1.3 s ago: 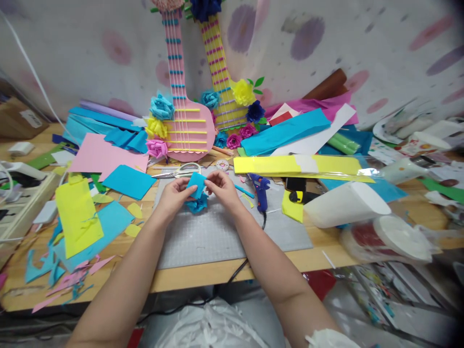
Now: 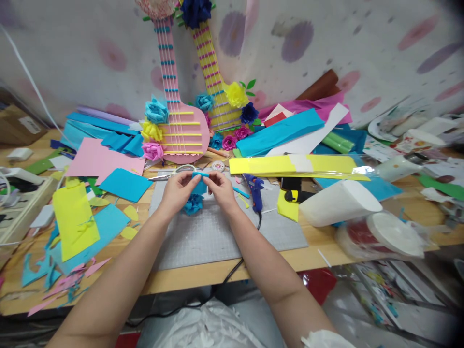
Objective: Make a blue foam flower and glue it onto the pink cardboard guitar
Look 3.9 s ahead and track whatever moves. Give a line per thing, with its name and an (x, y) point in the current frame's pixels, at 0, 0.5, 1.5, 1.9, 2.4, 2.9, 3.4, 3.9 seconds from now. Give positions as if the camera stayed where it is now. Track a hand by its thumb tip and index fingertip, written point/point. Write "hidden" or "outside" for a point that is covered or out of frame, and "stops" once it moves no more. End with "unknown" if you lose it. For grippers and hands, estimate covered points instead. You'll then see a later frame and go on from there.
left hand: (202, 176)/(201, 177) (203, 176)/(202, 178) (200, 179)/(198, 178) (204, 184)/(199, 185) (204, 188)/(197, 175) (207, 192)/(190, 177) (199, 183)/(194, 179) (192, 199)/(192, 172)
right hand: (202, 177)/(204, 179) (205, 176)/(208, 180) (202, 180)/(207, 183) (206, 176)/(208, 181) (204, 179)/(212, 182) (203, 180)/(213, 185) (210, 172)/(216, 185) (211, 171)/(216, 184)

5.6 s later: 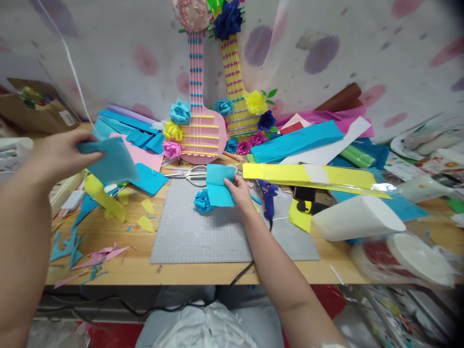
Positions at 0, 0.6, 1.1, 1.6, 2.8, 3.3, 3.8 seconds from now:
light blue paper sheet: (112, 160) (148, 180) (150, 178) (153, 179) (148, 180) (148, 176) (111, 196)
left hand: (111, 145)/(97, 146) (161, 197)/(154, 183) (155, 187)/(152, 188) (152, 179)/(151, 175) (155, 198)/(160, 190) (152, 177)/(148, 178) (112, 176)/(108, 181)

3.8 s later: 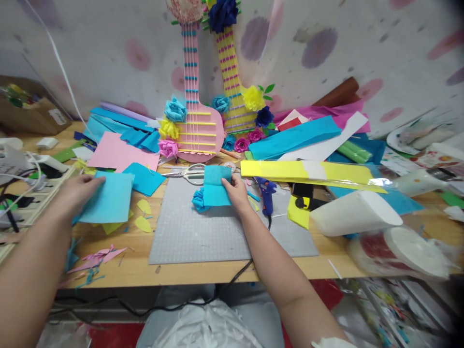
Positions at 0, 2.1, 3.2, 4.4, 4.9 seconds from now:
light blue paper sheet: (106, 197) (100, 206) stops
blue paper square: hidden (146, 179) hidden (148, 173) (121, 152)
left hand: (106, 177)/(102, 182) (149, 180)/(142, 180) unknown

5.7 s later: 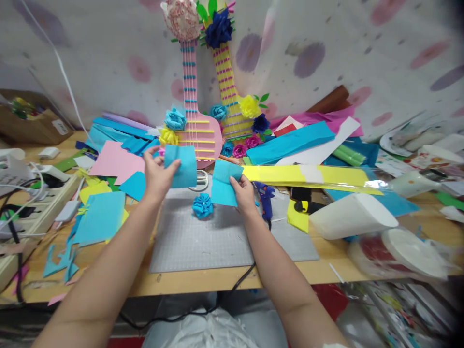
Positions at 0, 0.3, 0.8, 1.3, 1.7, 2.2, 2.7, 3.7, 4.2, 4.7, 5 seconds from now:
small creased blue paper square: (226, 184) (227, 183) (215, 188) (210, 185) (208, 184) (208, 185) (208, 194) (211, 189) (213, 184) (211, 192) (210, 194)
blue paper square: (181, 166) (205, 185) (212, 187) (210, 185) (208, 184) (208, 185) (208, 194) (211, 189) (213, 184) (211, 192) (210, 194)
left hand: (181, 162)/(164, 149) (208, 173)/(208, 172) (202, 173)/(211, 173) (209, 177)/(209, 174) (205, 177)/(208, 172) (206, 179)/(209, 175) (203, 188)/(207, 184) (209, 182)/(206, 182) (213, 181)/(209, 183) (211, 182)/(206, 188) (208, 180)/(205, 187)
right hand: (230, 177)/(231, 174) (230, 177)/(231, 174) (222, 180)/(229, 176) (216, 177)/(223, 172) (213, 180)/(219, 174) (216, 185)/(218, 183) (221, 188)/(218, 185) (217, 187)/(221, 176) (216, 186)/(217, 182) (216, 192)/(217, 190) (215, 194)/(217, 192)

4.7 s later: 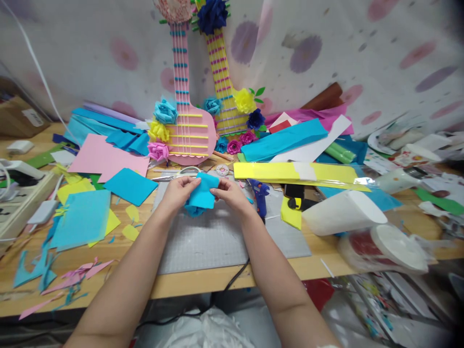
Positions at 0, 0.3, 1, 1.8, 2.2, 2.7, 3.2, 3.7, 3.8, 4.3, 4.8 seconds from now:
left hand: (204, 179)/(198, 186) (200, 177)/(197, 185) (195, 176)/(193, 185) (196, 181)/(197, 179) (202, 181)/(196, 179) (205, 181)/(197, 177) (206, 180)/(200, 181) (208, 185)/(204, 189) (207, 185)/(203, 190) (209, 186)/(202, 188) (210, 182)/(204, 181)
right hand: (209, 190)/(211, 188) (208, 192)/(210, 190) (209, 187)/(212, 186) (216, 188)/(209, 186) (216, 186)/(208, 182) (210, 184)/(214, 175) (208, 186)/(213, 176) (208, 184)/(214, 176) (209, 184)/(215, 177) (213, 182)/(215, 180) (211, 179)/(211, 176)

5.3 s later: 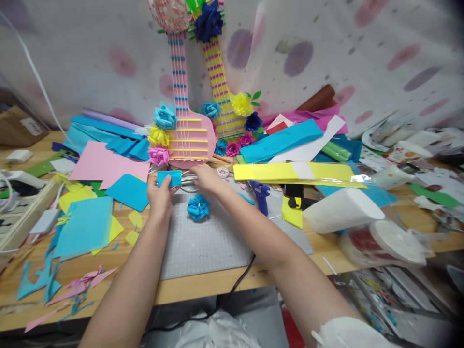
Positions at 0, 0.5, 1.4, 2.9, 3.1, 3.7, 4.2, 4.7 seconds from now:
small creased blue paper square: (169, 179) (168, 177) (180, 179) (183, 181) (182, 180) (183, 181) (189, 183) (201, 196)
blue paper square: (169, 179) (168, 177) (180, 179) (183, 181) (182, 180) (183, 181) (189, 183) (201, 196)
white-handled scissors: (185, 179) (186, 181) (202, 193) (205, 193) (205, 193) (205, 193) (208, 191) (227, 177)
left hand: (172, 175)/(166, 174) (173, 175)/(162, 175) (183, 178)/(181, 176) (187, 178)/(184, 174) (187, 177)/(183, 175) (189, 178)/(186, 175) (197, 180)/(193, 178) (214, 196)/(202, 186)
right hand: (195, 178)/(189, 175) (206, 184)/(207, 182) (201, 211)/(208, 199) (202, 207)/(213, 208) (202, 206)/(213, 208) (202, 207)/(213, 207) (205, 202)/(213, 205) (210, 193)/(217, 191)

